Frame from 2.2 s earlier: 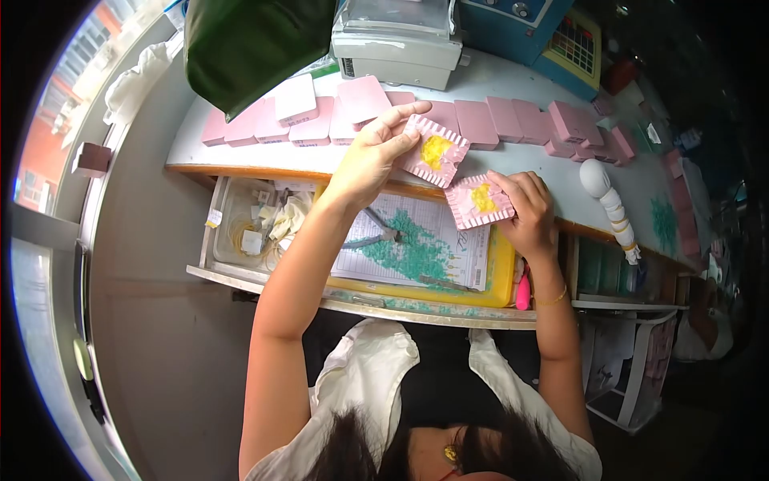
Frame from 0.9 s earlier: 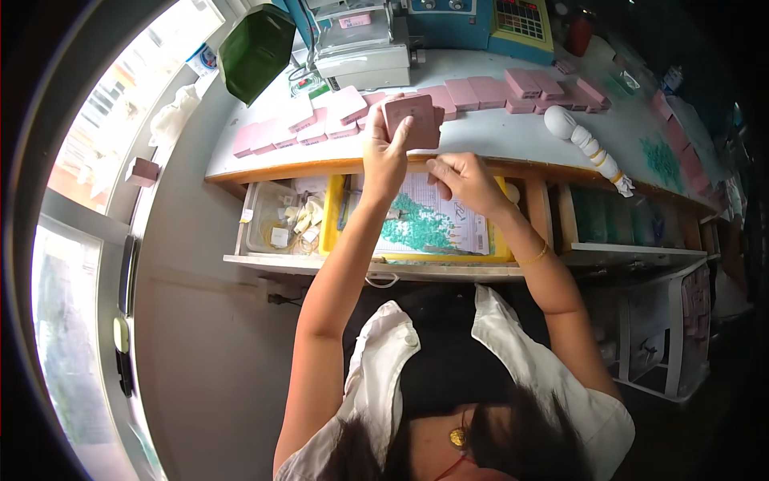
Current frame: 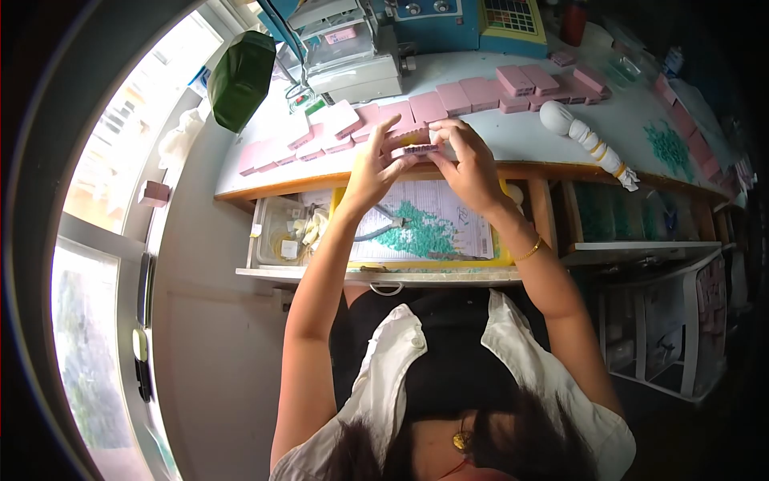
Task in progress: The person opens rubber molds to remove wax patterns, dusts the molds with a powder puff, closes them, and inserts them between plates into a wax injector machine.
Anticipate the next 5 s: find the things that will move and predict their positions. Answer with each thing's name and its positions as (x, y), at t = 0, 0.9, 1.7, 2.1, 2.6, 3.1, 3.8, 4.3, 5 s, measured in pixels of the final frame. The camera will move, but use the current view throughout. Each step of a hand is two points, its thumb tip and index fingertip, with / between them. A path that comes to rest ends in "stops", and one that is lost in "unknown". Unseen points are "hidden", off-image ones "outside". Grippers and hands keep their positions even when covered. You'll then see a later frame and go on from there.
pink rubber mold: (411, 143) (440, 124) (457, 135) (454, 143) (463, 138) (425, 159) (422, 171) (420, 170) (415, 161)
clear acrylic plate: hidden hidden (342, 57) (345, 106) (400, 187) (411, 209) (408, 196) (409, 214) (411, 205)
pink rubber mold: (341, 35) (341, 35) (341, 35) (337, 84) (386, 105) stops
left hand: (416, 156)/(404, 117) (456, 134)/(430, 117) (311, 65)/(322, 72) (307, 137)/(315, 159) (352, 213)/(361, 235) (395, 220)/(400, 235) (402, 234)/(413, 224) (400, 236)/(414, 237) (386, 216)/(410, 225)
right hand: (436, 151)/(440, 137) (452, 137)/(462, 113) (461, 139)/(471, 115) (453, 163)/(472, 138) (456, 159)/(471, 126) (428, 182)/(436, 148) (430, 200)/(427, 165) (429, 203)/(424, 163) (430, 194)/(430, 142)

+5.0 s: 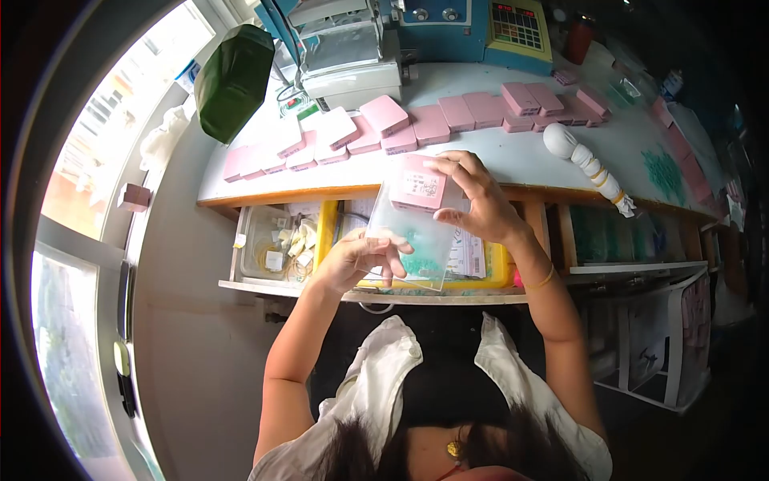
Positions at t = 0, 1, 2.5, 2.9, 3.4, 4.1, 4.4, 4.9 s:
pink rubber mold: (418, 183) (338, 62) hidden hidden hidden hidden hidden hidden
clear acrylic plate: (411, 228) (333, 94) hidden hidden hidden hidden hidden hidden
pink rubber mold: (336, 127) (336, 127) (336, 127) (336, 127) (336, 127) (336, 127) (344, 127) (271, 159)
left hand: (385, 240)/(408, 249) (290, 104)/(315, 101) (384, 106)/(345, 63) (347, 465)/outside (299, 467)/outside (300, 195)/(305, 175) (368, 134)/(338, 106) (263, 189)/(251, 124)
right hand: (433, 219)/(435, 162) (462, 166)/(465, 153) (463, 166)/(464, 156) (467, 166)/(463, 155) (467, 165)/(461, 154) (467, 162)/(463, 152) (565, 260)/(536, 243) (568, 294)/(560, 293)

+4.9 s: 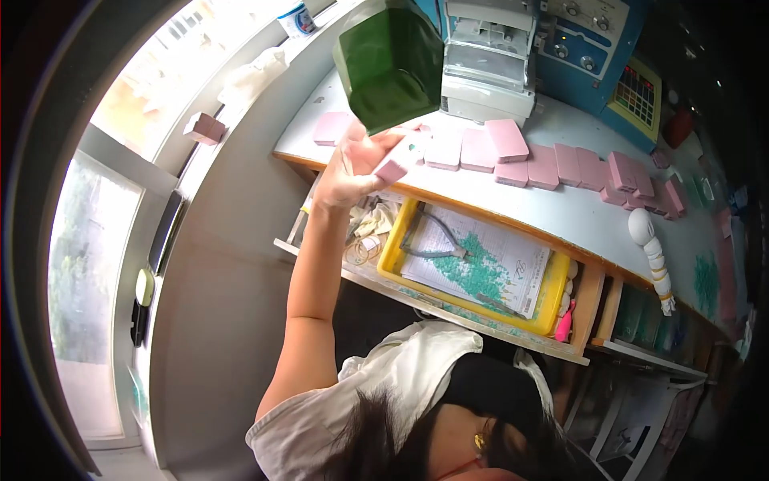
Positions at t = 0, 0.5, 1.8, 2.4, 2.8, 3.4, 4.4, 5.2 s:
pink rubber mold: (506, 139) (506, 139) (513, 157) (508, 158) (508, 158) hidden hidden hidden
pink rubber mold: (402, 156) (284, 144) (370, 137) stops
pink rubber mold: (675, 197) (675, 197) (675, 197) (675, 197) (675, 197) (691, 203) (665, 199) (557, 215)
left hand: (385, 186)/(393, 111) (316, 116)/(315, 108) (510, 180)/(526, 146) (315, 121)/(298, 110) (332, 130)/(329, 120) (591, 194)/(577, 165) (394, 139)/(378, 110) (537, 243)/(543, 221)
right hand: (586, 353)/(580, 349) (584, 340)/(577, 338) (570, 367)/(563, 366) (574, 349)/(566, 350) (668, 364)/(657, 365) (688, 200)/(696, 199) (680, 204)/(671, 216) (558, 247)/(572, 228)

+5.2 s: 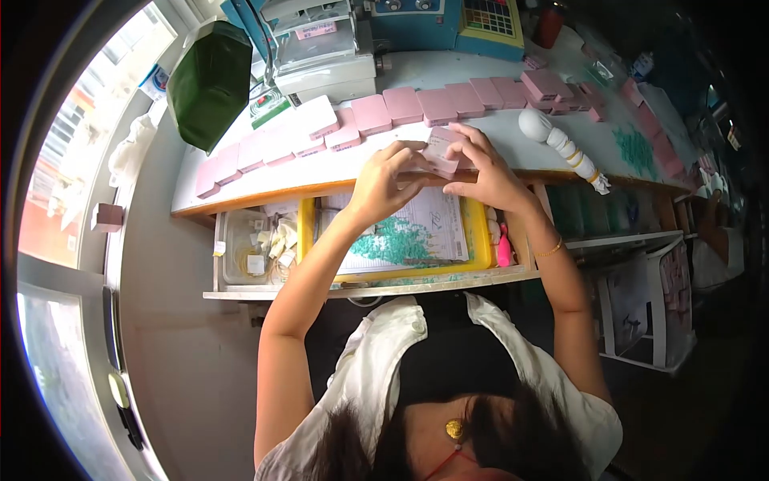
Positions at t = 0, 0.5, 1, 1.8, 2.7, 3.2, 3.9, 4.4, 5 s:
pink rubber mold: (441, 152) (441, 150) (438, 149) (407, 178) (438, 228) (403, 228) (385, 217) (368, 241) (393, 273)
pink rubber mold half: (442, 146) (442, 145) (437, 145) (490, 131) stops
green wax pattern: hidden hidden hidden (411, 174) (455, 240) (407, 236) (400, 257) (394, 234) (422, 225)
left hand: (428, 185)/(424, 162) (418, 196)/(439, 169) (421, 189)/(438, 163) (397, 178)/(419, 197) (454, 266)/(461, 216) (383, 190)/(438, 208) (363, 179)/(393, 205) (397, 252)/(386, 236) (410, 274)/(410, 263)
right hand: (453, 180)/(458, 155) (452, 160)/(456, 153) (449, 154)/(455, 149) (417, 204)/(427, 152) (474, 257)/(480, 248) (432, 244)/(436, 240) (413, 252)/(417, 263) (412, 242)/(413, 238) (437, 235)/(440, 230)

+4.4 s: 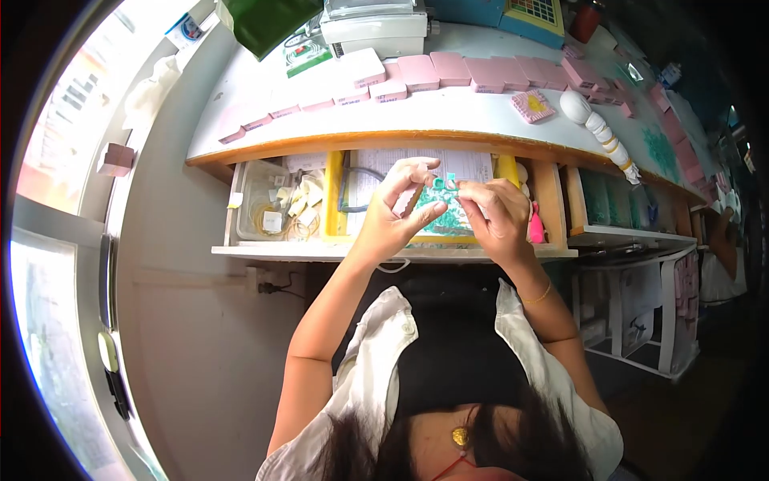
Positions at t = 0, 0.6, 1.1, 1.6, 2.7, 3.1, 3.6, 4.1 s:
white cloth powder puff: (597, 130) (597, 130) (597, 130) (597, 130) (492, 183) (503, 173) (523, 135) (518, 47)
pink rubber mold: (408, 195) (429, 234) (435, 205) (431, 119) (445, 174) (418, 174) (446, 104) (459, 118)
green wax pattern: (445, 184) (471, 182) (641, 166) (678, 192) hidden hidden hidden hidden
left hand: (445, 205)/(435, 187) (447, 237)/(449, 224) (431, 201)/(435, 178) (422, 132)/(452, 105) (433, 133)/(466, 147) (398, 131)/(436, 148) (469, 103)/(452, 94) (467, 145)/(441, 69)
right hand: (462, 196)/(467, 189) (484, 195)/(491, 187) (641, 177)/(643, 176) (679, 200)/(679, 199) (500, 209)/(504, 182) (517, 194)/(510, 175) (526, 159)/(531, 115) (521, 81)/(519, 31)

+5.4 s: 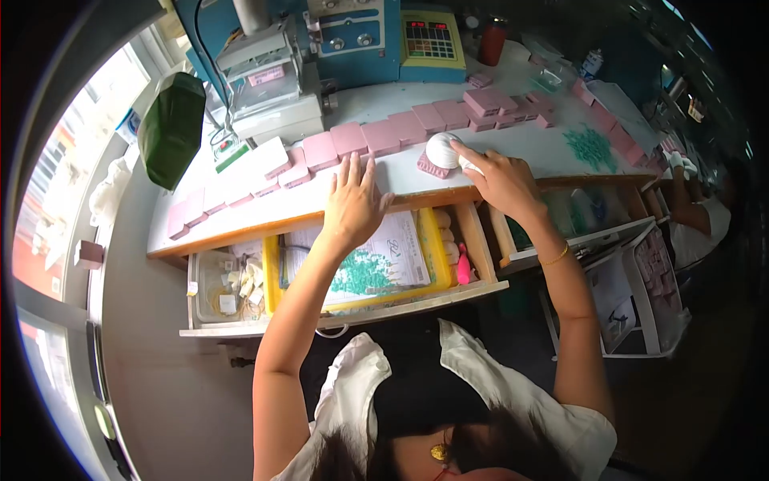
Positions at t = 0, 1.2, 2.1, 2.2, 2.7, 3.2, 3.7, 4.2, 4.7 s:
pink rubber mold: (266, 76) (266, 76) (218, 197) (215, 179) stops
clear acrylic plate: hidden hidden (209, 215) (209, 220) (353, 237) (354, 221) (282, 165) (258, 108) (264, 94)
white cloth powder puff: (457, 156) (504, 151) stops
pink rubber mold: hidden (394, 163) (403, 162) (403, 164) (392, 173) (359, 211) (280, 123) (257, 85) hidden
pink rubber mold half: (434, 166) (394, 157) hidden hidden hidden hidden hidden hidden hidden
left hand: (391, 192)/(370, 156) (333, 131)/(336, 135) (179, 241)/(190, 251) (183, 249)/(193, 266) (330, 283)/(358, 274) (338, 273)/(357, 248) (258, 208)/(291, 204) (231, 130)/(257, 123) (249, 104)/(268, 110)
right hand: (471, 169)/(457, 139) (407, 174)/(413, 155) (405, 182)/(415, 155) (407, 186)/(415, 159) (394, 201)/(401, 165) (377, 227)/(367, 214) (378, 174)/(381, 142) (377, 175)/(374, 161) (378, 176)/(376, 168)

